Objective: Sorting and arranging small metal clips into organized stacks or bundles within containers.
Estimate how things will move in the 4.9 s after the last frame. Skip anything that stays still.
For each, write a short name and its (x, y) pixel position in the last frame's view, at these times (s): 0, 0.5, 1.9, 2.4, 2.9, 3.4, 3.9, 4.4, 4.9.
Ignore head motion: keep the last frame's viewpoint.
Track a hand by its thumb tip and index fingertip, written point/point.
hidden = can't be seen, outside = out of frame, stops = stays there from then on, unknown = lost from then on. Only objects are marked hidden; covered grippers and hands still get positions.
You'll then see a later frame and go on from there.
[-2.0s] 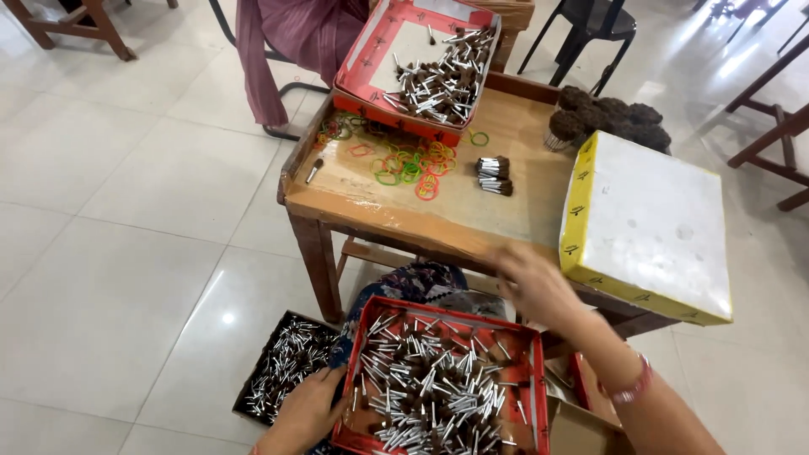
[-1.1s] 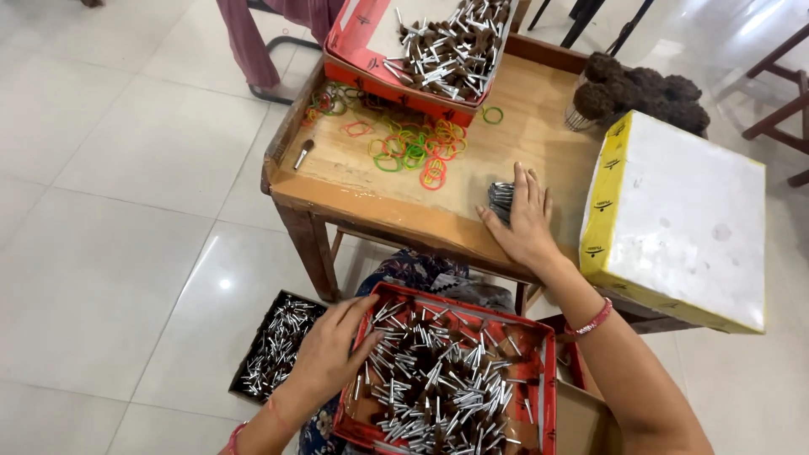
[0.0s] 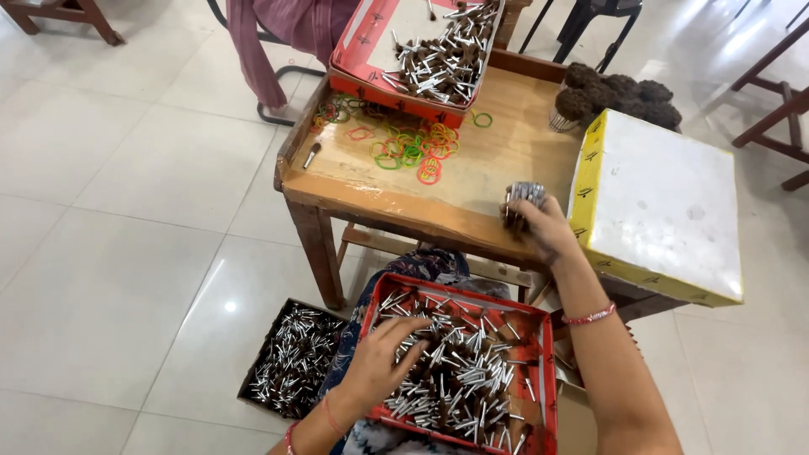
bundle of brown brush heads with silver ferrules: (522, 202) (469, 339) (466, 333) (471, 337) hidden hidden hidden hidden hidden
left hand: (425, 345)/(429, 321) (470, 363)/(489, 304) (432, 282)/(453, 275) (469, 297)/(473, 279) (466, 297)/(467, 274) (473, 295)/(477, 275) (476, 290)/(478, 271) (481, 290)/(483, 268) (484, 301)/(483, 278)
right hand: (512, 204)/(510, 196) (464, 322)/(455, 308) (492, 308)/(465, 304) (483, 314)/(455, 300) (480, 310)/(463, 293) (487, 307)/(473, 286) (492, 305)/(473, 287) (497, 303)/(479, 285) (495, 312)/(480, 288)

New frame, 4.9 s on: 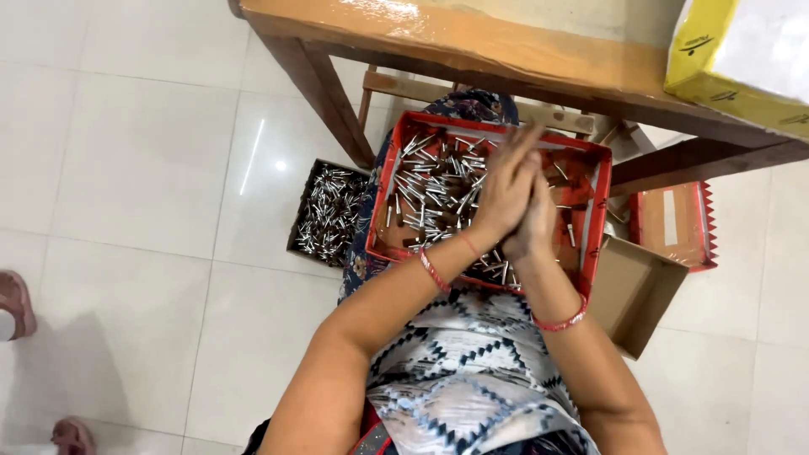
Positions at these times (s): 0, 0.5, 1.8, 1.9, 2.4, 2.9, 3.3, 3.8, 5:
left hand: (533, 154)/(535, 125) (543, 156)/(548, 128) (549, 147)/(554, 117) (559, 163)/(566, 132) (556, 167)/(561, 134) (556, 164)/(561, 132) (552, 164)/(558, 137) (555, 169)/(564, 141) (562, 173)/(567, 142)
right hand: (547, 167)/(529, 139) (560, 167)/(539, 141) (565, 165)/(544, 146) (561, 159)/(535, 144) (556, 167)/(531, 149) (554, 166)/(532, 154) (568, 170)/(553, 145) (570, 173)/(550, 144) (565, 166)/(550, 150)

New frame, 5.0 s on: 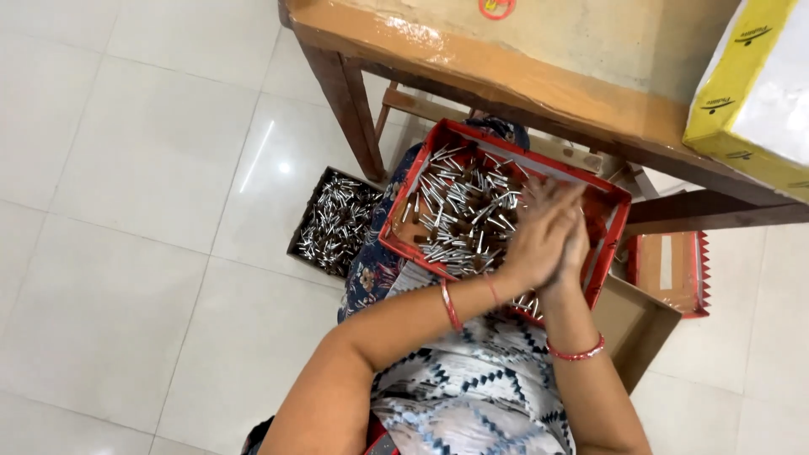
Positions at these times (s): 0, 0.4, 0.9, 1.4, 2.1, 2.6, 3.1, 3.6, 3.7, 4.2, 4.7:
left hand: (570, 213)/(577, 185) (557, 194)/(565, 170) (560, 198)/(566, 170) (571, 206)/(579, 177) (585, 223)/(594, 192) (576, 197)/(582, 165) (585, 222)/(593, 190) (584, 220)/(589, 187) (576, 210)/(584, 181) (569, 202)/(577, 174) (582, 216)/(590, 183)
right hand: (572, 207)/(557, 190) (568, 214)/(551, 198) (573, 210)/(555, 185) (584, 214)/(565, 186) (597, 213)/(576, 185) (595, 221)/(584, 188) (590, 210)/(570, 184) (584, 208)/(563, 183) (593, 219)/(579, 188) (588, 214)/(572, 183) (594, 208)/(573, 180)

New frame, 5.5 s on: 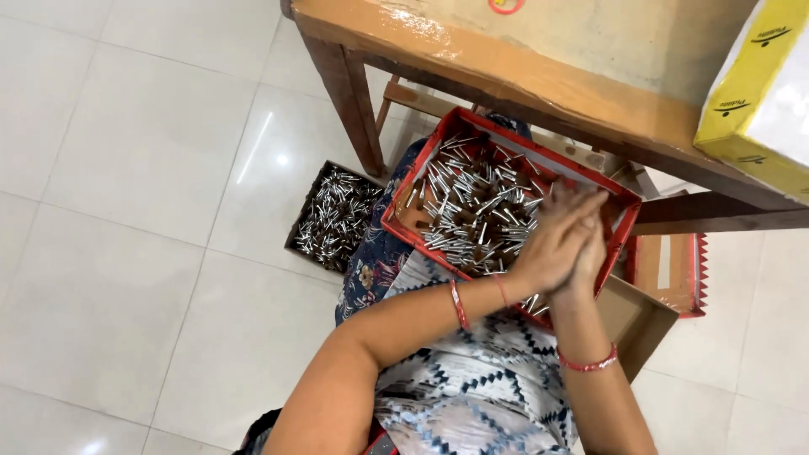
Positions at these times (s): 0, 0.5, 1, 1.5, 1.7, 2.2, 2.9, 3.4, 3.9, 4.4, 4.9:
bundle of brown brush heads with silver ferrules: hidden hidden hidden hidden (548, 243) (544, 246) hidden hidden hidden hidden (541, 228)
left hand: (587, 214)/(596, 185) (581, 206)/(586, 176) (581, 208)/(590, 178) (577, 210)/(584, 180) (569, 192)/(577, 163) (572, 192)/(578, 159) (575, 198)/(582, 167) (588, 215)/(601, 188) (587, 211)/(594, 179) (586, 206)/(593, 178) (491, 231)/(497, 218)
right hand: (601, 211)/(581, 181) (588, 203)/(569, 172) (589, 203)/(567, 173) (582, 201)/(561, 175) (571, 201)/(555, 183) (572, 208)/(553, 191) (582, 206)/(563, 180) (594, 204)/(570, 173) (589, 194)/(564, 173) (581, 202)/(559, 176) (571, 213)/(549, 193)

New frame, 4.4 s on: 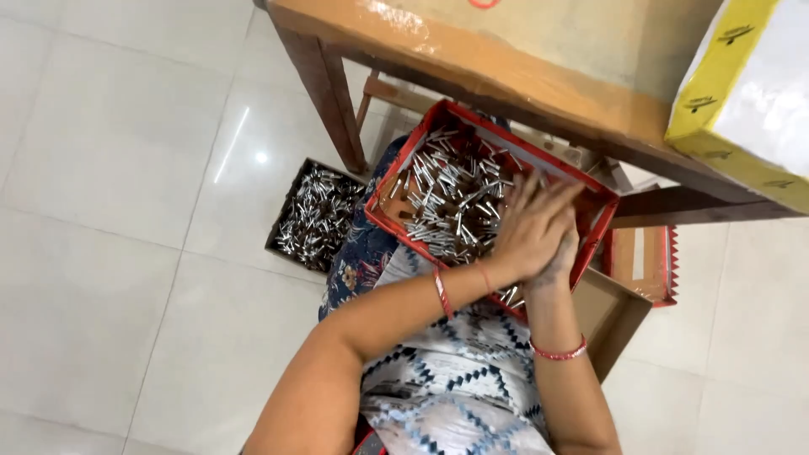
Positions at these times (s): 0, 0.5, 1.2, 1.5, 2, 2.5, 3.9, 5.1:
bundle of brown brush heads with silver ferrules: hidden (527, 233) (497, 253) (501, 256) (498, 261) (502, 255) (491, 265) (508, 239)
left hand: (569, 212)/(575, 185) (477, 238)/(483, 225) (461, 266)/(466, 264) (450, 262)/(457, 263) (444, 235)/(459, 234) (479, 219)/(491, 215) (469, 255)/(477, 205) (481, 203)/(506, 201)
right hand: (565, 208)/(543, 182) (556, 219)/(534, 199) (517, 235)/(497, 230) (478, 247)/(481, 242) (478, 251)/(483, 242) (482, 250)/(485, 241) (478, 269)/(483, 254) (555, 217)/(518, 212)

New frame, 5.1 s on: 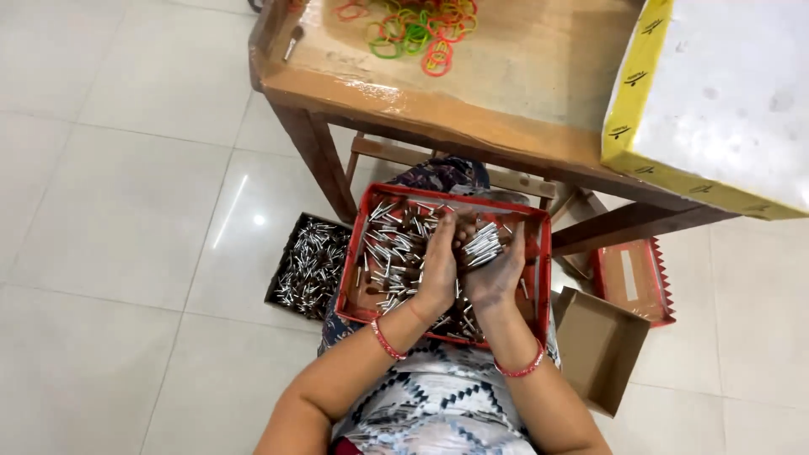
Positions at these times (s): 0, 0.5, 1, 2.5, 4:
left hand: (450, 213)/(474, 210) (459, 201)/(481, 193) (514, 229)/(520, 201) (523, 221)/(529, 198) (521, 227)/(527, 204)
right hand: (520, 221)/(486, 219) (511, 226)/(484, 214) (517, 218)/(500, 198) (525, 216)/(510, 201) (522, 217)/(507, 201)

